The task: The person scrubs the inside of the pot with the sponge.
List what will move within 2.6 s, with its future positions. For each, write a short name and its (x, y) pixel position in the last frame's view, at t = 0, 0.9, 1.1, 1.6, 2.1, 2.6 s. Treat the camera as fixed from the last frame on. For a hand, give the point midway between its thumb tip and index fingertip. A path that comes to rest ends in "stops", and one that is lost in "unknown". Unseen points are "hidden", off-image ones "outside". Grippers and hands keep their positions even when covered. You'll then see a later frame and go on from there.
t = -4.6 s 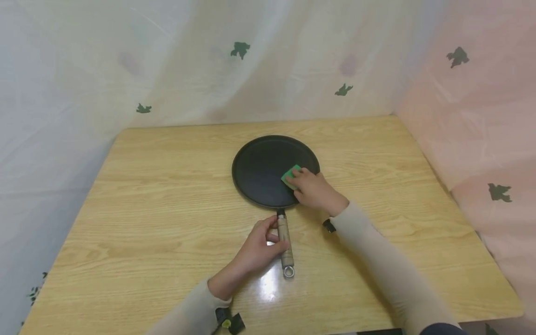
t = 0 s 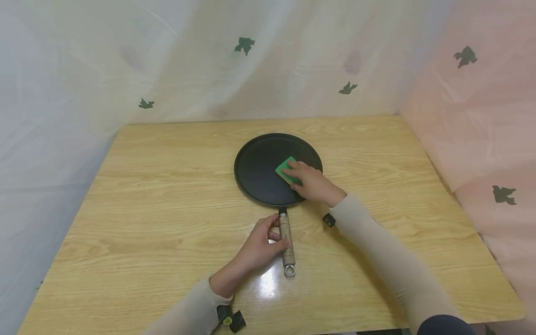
green and yellow sponge: (288, 170) (267, 181) (261, 182) (251, 179) (247, 172) (248, 163)
right hand: (287, 177) (267, 191) (260, 192) (248, 187) (246, 178) (246, 168)

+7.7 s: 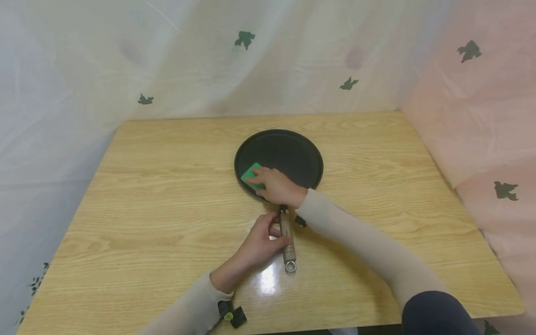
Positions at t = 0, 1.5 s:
green and yellow sponge: (254, 177) (260, 143)
right hand: (251, 186) (256, 148)

